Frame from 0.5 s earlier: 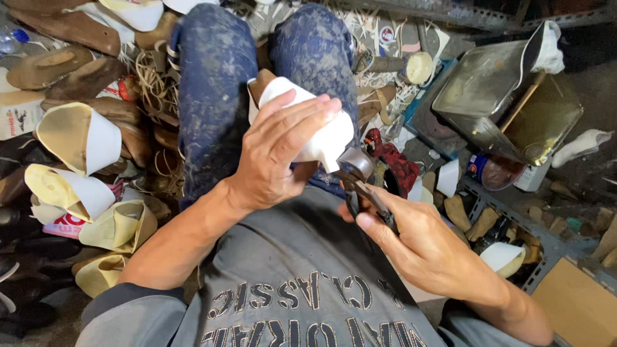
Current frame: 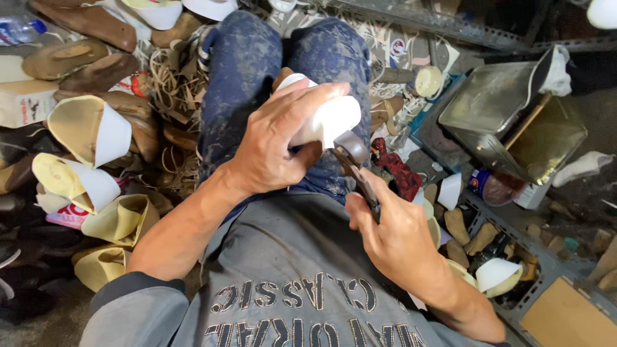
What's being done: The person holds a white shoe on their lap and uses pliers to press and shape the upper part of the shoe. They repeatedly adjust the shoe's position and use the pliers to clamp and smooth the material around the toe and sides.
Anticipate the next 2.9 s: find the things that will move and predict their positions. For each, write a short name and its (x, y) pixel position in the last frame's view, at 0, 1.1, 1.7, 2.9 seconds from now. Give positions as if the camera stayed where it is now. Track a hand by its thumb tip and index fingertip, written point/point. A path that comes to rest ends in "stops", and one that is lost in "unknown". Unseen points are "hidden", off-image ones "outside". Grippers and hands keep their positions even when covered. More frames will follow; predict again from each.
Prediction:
white shoe on a wooden last: (320, 112) (308, 130) (293, 117) (291, 106)
metal lasting pliers: (357, 172) (345, 182) (327, 170) (338, 144)
left hand: (321, 138)/(332, 91) (311, 179)/(328, 116) (288, 124)/(300, 85) (286, 115)/(304, 78)
right hand: (358, 203)/(355, 173) (359, 199)/(355, 184) (340, 196)/(337, 170) (361, 155)/(353, 139)

